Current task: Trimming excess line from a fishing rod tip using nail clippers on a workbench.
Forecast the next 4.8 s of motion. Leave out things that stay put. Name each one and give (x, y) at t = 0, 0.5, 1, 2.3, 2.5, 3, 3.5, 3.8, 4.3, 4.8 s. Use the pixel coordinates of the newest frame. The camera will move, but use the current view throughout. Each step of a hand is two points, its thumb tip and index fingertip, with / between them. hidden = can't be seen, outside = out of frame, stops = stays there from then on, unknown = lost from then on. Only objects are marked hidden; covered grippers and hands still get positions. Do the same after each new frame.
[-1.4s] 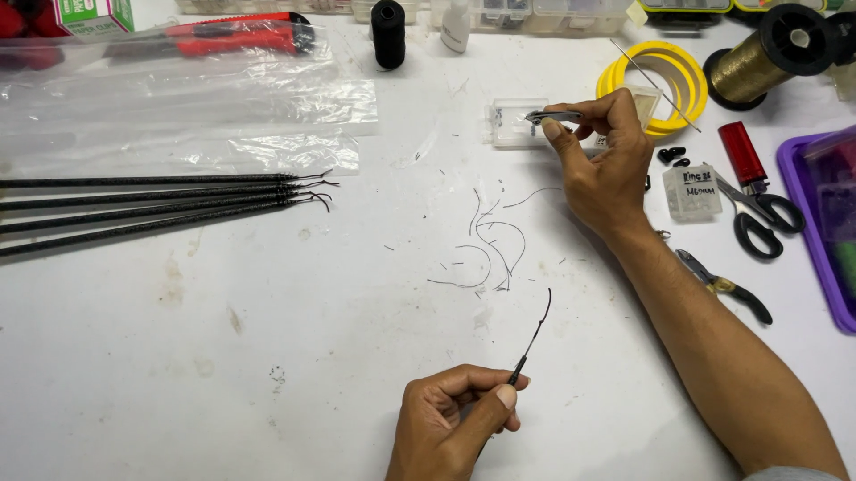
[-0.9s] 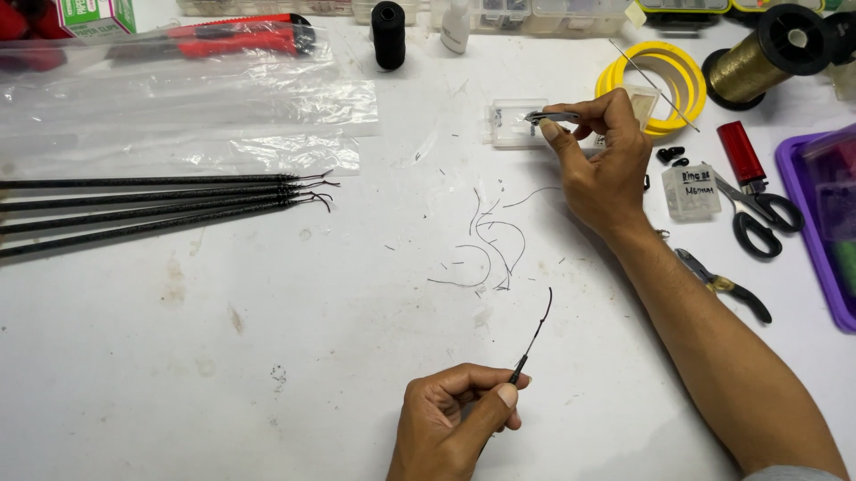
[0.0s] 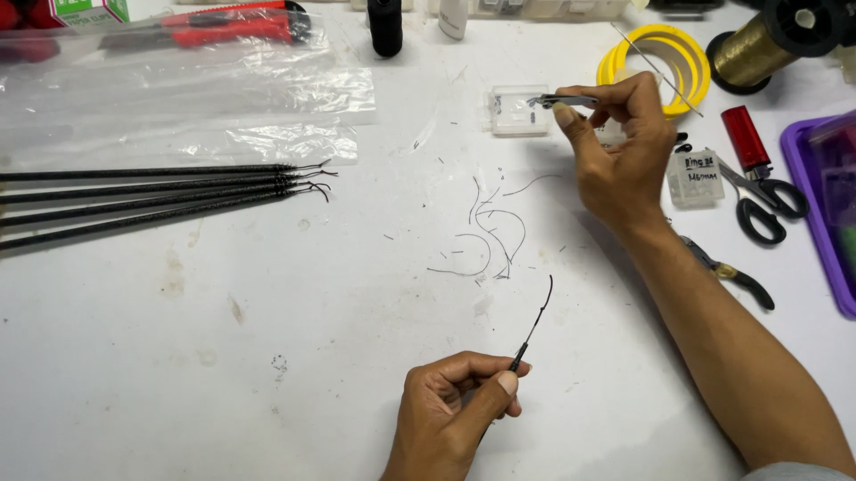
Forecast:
silver nail clippers: (566, 102) (686, 377) (578, 407) (571, 403) stops
left hand: (512, 377)/(526, 377) (522, 385)/(535, 385) stops
right hand: (561, 107)/(588, 104) (684, 391)/(752, 380) (587, 430)/(632, 425) (580, 423)/(620, 419) (587, 420)/(621, 422) (590, 423)/(621, 423) (587, 424)/(619, 422) (602, 445)/(620, 424) (581, 428)/(619, 424) (576, 430)/(622, 427)

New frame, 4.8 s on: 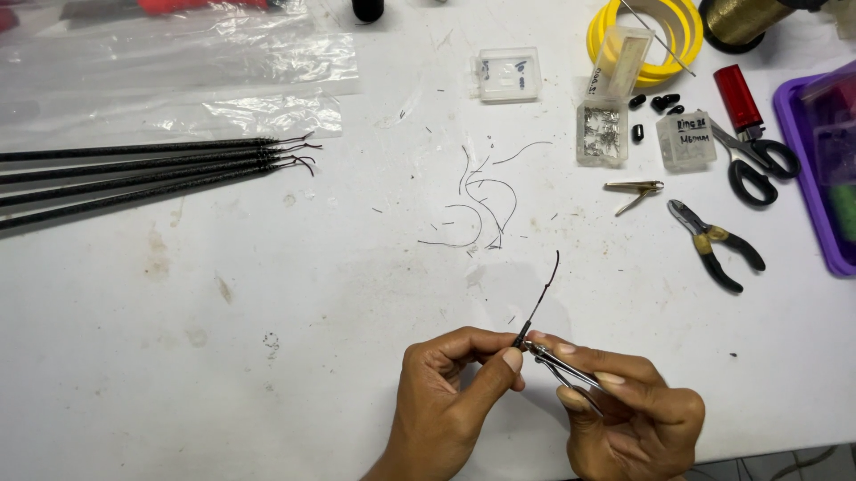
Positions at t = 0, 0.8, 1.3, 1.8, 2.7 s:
silver nail clippers: (563, 369) (562, 370) (563, 371) (563, 371) (591, 365)
right hand: (570, 392)/(615, 385) (569, 391)/(612, 388) (569, 393)/(614, 388) (566, 393)/(615, 389) (581, 396)/(646, 377)

